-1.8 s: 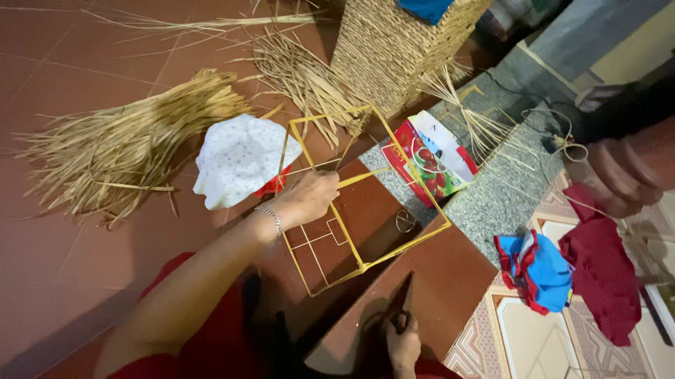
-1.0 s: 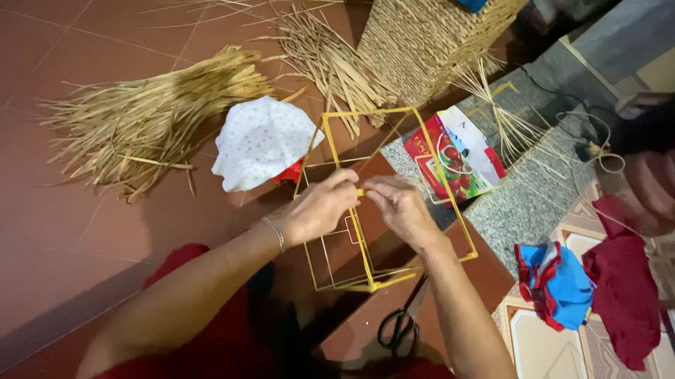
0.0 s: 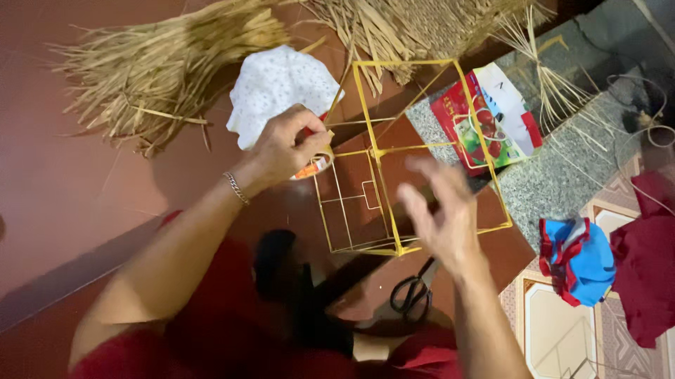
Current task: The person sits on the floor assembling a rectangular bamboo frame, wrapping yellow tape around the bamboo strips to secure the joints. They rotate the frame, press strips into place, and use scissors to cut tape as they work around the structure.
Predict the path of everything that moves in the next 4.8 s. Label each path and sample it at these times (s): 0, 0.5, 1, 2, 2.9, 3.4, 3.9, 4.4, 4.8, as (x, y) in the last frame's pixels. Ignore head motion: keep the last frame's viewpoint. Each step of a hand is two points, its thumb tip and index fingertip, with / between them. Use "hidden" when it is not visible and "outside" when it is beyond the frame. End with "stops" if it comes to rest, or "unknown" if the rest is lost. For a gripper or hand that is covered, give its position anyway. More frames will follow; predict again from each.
rectangular frame with yellow tape: (403, 163) (420, 156) (467, 159) (408, 159) (377, 166) stops
roll of yellow tape: (312, 160) (313, 184) (348, 270) (345, 221) (329, 222) (347, 288) (370, 286) (363, 271) (332, 257)
left hand: (327, 140)/(319, 137) (334, 166)/(327, 166) (364, 269)/(355, 263) (368, 192)/(363, 189) (344, 197)/(342, 197) (356, 303)/(364, 287) (358, 294)/(370, 280) (363, 273)/(364, 266) (330, 251)/(331, 248)
right hand: (400, 186)/(411, 161) (444, 176)/(444, 169) (621, 128)/(654, 99) (448, 218)/(476, 208) (410, 249)/(427, 237) (363, 290)/(365, 287) (402, 273)/(404, 278) (398, 263)/(400, 265) (399, 260)/(411, 260)

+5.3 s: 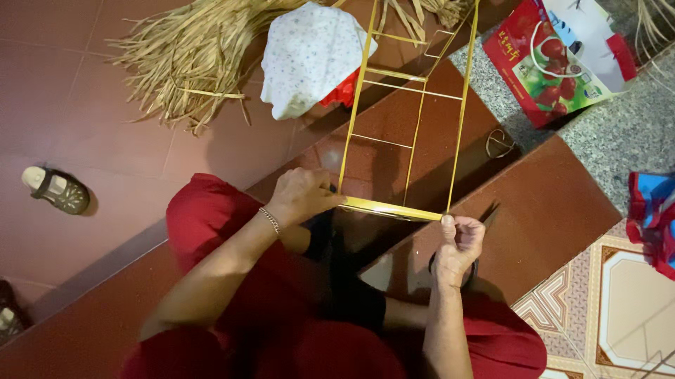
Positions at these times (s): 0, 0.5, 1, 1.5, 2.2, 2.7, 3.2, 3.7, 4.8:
rectangular frame with yellow tape: (408, 111) (408, 111) (411, 114) (425, 109) stops
roll of yellow tape: (326, 206) (296, 195) (300, 188) (334, 189) hidden hidden hidden hidden hidden
black-handled scissors: (464, 251) (464, 251) (464, 251) (464, 251) (475, 251) (438, 295) (390, 264) (384, 244) (501, 246)
left hand: (344, 202)/(325, 193) (336, 199)/(346, 190) (341, 206)/(338, 202) (388, 206)/(374, 203) (373, 199)/(370, 191) (371, 197)/(364, 191) (371, 198)/(365, 197) (369, 204)/(364, 202) (396, 215)/(390, 214)
right hand: (446, 219)/(457, 222) (446, 223)/(444, 216) (439, 218)/(444, 218) (471, 212)/(500, 202) (456, 254)/(495, 248) (452, 299)/(429, 283) (397, 270)/(385, 256) (379, 249)/(378, 246) (480, 262)/(506, 254)

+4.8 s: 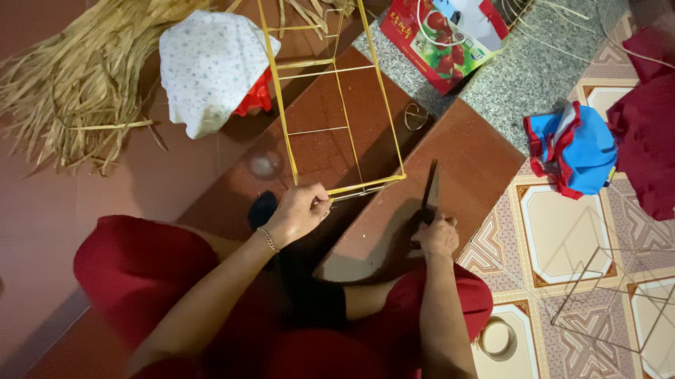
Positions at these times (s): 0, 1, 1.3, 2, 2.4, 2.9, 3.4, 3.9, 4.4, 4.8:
rectangular frame with yellow tape: (331, 97) (329, 101) (329, 99) (346, 130) (349, 96) (350, 87) stops
roll of yellow tape: hidden hidden (301, 183) (281, 44) (247, 111) (247, 192) (259, 183) (246, 189) (264, 184) hidden
black-handled scissors: (428, 205) (423, 219) (423, 219) (423, 219) (423, 219) (423, 219) (424, 205) (434, 204) (380, 251) (340, 237)
left hand: (329, 202)/(324, 202) (313, 205)/(307, 201) (308, 161)/(303, 163) outside (240, 56)/(239, 62) (272, 165)/(267, 168) (299, 161)/(285, 164) (275, 165)/(265, 165) (269, 178)/(267, 177) (265, 191)/(265, 188)
right hand: (419, 224)/(438, 211) (392, 183)/(399, 162) (364, 194)/(381, 172) (425, 191)/(406, 188) (434, 141)/(421, 132) (474, 130)/(450, 119) (409, 223)/(438, 202) (433, 197)/(458, 193) (432, 263)/(374, 236) (382, 235)/(332, 231)

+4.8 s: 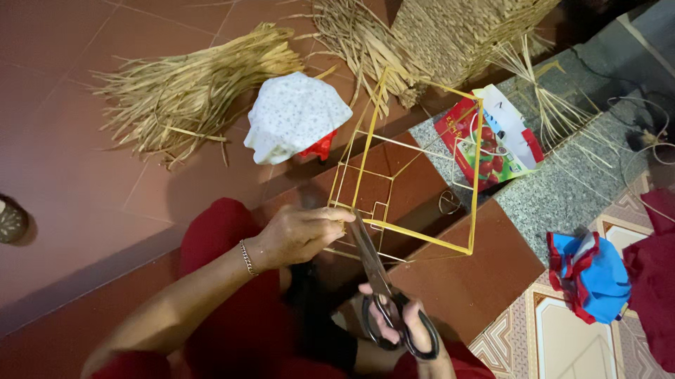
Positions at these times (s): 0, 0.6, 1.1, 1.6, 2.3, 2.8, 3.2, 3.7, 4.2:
roll of yellow tape: hidden hidden hidden hidden (299, 245) (335, 303) (343, 303) (355, 316) (350, 294)
black-handled scissors: (384, 293) (364, 275) (361, 266) (367, 278) (456, 300) (453, 289) (435, 295) (451, 305) (451, 305)
small scrap of yellow tape: hidden hidden hidden (347, 221) (315, 192) (375, 248) (381, 255) (396, 272) (393, 291)
left hand: (336, 233)/(336, 231) (334, 237)/(337, 237) (337, 238)/(340, 236) (337, 237)/(338, 237) (310, 223)/(307, 229) (346, 266)/(339, 272) (353, 271)/(350, 273) (368, 290)/(363, 292) (368, 279)/(367, 278)
right hand: (419, 303)/(366, 287) (383, 278)/(343, 272) (387, 265)/(336, 266) (400, 282)/(342, 265) (475, 324)/(442, 277) (436, 289)/(453, 282) (430, 287)/(438, 283) (406, 290)/(409, 289) (404, 302)/(408, 304)

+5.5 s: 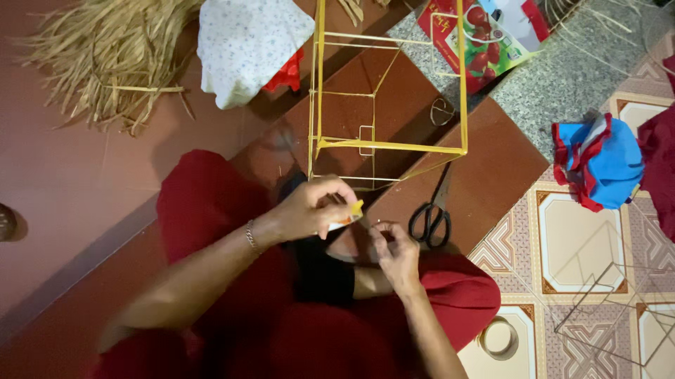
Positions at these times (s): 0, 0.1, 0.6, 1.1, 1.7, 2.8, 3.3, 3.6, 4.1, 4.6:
rectangular frame with yellow tape: (386, 89) (386, 89) (386, 89) (386, 89) (386, 89) (386, 89) (370, 76) (365, 77) (376, 76) (373, 80)
roll of yellow tape: (340, 218) (347, 221) (351, 221) (285, 144) (289, 55) hidden (278, 30) (285, 21) (275, 46) (293, 61)
left hand: (351, 212)/(351, 209) (356, 219)/(358, 214) (362, 233)/(368, 208) (294, 149)/(309, 140) (334, 30)/(298, 11) (333, 27)/(322, 22) (341, 38)/(338, 42) (346, 39)/(346, 40) (341, 40)/(339, 39) (342, 56)/(338, 42)
right hand: (375, 231)/(377, 227) (379, 232)/(379, 224) (389, 219)/(391, 218) (431, 124)/(430, 128) (436, 29)/(446, 28) (437, 35)/(450, 36) (433, 38)/(435, 46) (423, 36)/(425, 23) (397, 42)/(392, 27) (433, 45)/outside

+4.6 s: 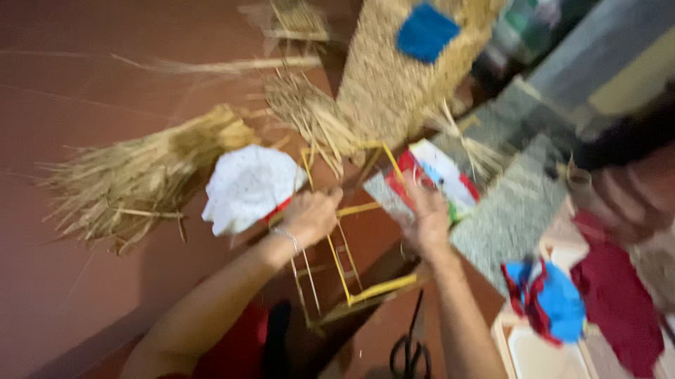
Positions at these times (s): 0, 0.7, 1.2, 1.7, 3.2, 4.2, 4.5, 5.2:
rectangular frame with yellow tape: (356, 234) (367, 230) (363, 225) (353, 220) (359, 220) (362, 218) (338, 224) (307, 237)
roll of yellow tape: (296, 215) (312, 230) (308, 235) (309, 234) (306, 274) (333, 259) (318, 224) (277, 195)
black-handled scissors: (411, 343) (409, 340) (458, 343) (396, 291) (454, 286) (419, 348) stops
left hand: (333, 214)/(330, 204) (312, 219)/(315, 194) (329, 218)/(318, 221) (329, 213)/(327, 216) (329, 266)/(324, 263) (341, 239)/(337, 238) (324, 196)/(323, 193) (280, 169)/(277, 170)
right hand: (399, 213)/(406, 179) (396, 365)/(419, 348) (460, 328)/(457, 341) (446, 288)/(387, 293) (495, 317)/(440, 280) (399, 343)/(414, 332) (362, 317)/(363, 315) (377, 289)/(373, 287)

